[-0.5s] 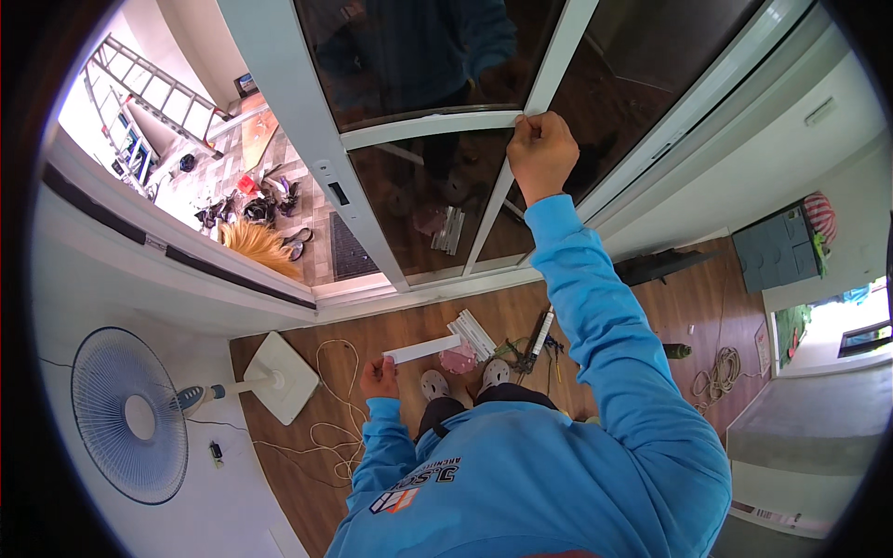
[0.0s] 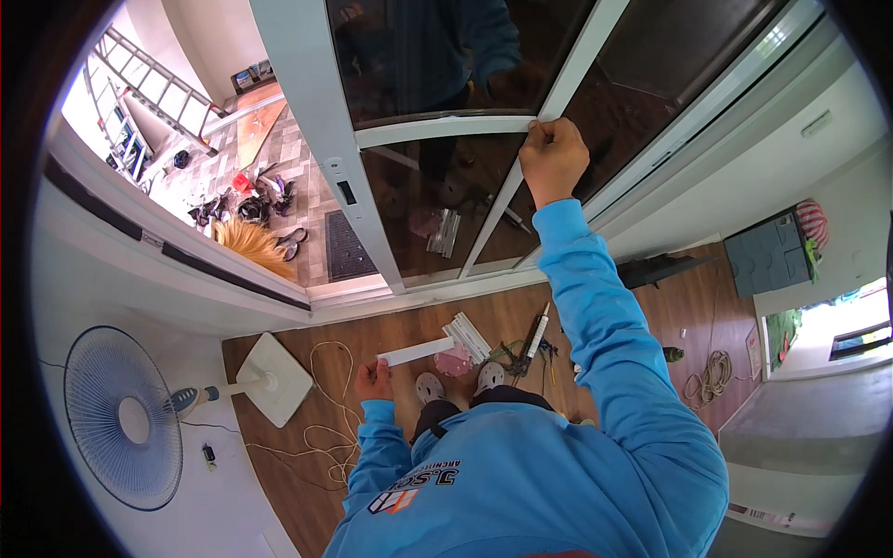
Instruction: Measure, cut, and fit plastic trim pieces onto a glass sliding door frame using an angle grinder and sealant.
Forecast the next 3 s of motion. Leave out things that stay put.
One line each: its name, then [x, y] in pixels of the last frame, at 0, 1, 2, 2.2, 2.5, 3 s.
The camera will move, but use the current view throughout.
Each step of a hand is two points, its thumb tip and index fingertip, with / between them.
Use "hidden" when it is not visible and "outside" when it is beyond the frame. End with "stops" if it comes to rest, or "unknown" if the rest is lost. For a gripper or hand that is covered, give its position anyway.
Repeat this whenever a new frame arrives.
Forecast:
white plastic trim strip: [416, 352] [467, 350] [476, 341] [492, 343] [516, 347] [536, 325]
caulking gun with white sealant tube: [536, 342] [536, 342] [554, 345] [594, 364] [650, 383] [686, 414]
left hand: [381, 360]/[382, 365] [456, 333]/[441, 323] [475, 320]/[476, 323] [491, 313]/[499, 320] [523, 303]/[534, 311] [536, 275]/[554, 273]
right hand: [537, 126]/[543, 136] [495, 387]/[493, 378] [539, 376]/[543, 369] [577, 418]/[586, 404] [628, 463]/[646, 424] [646, 529]/[684, 469]

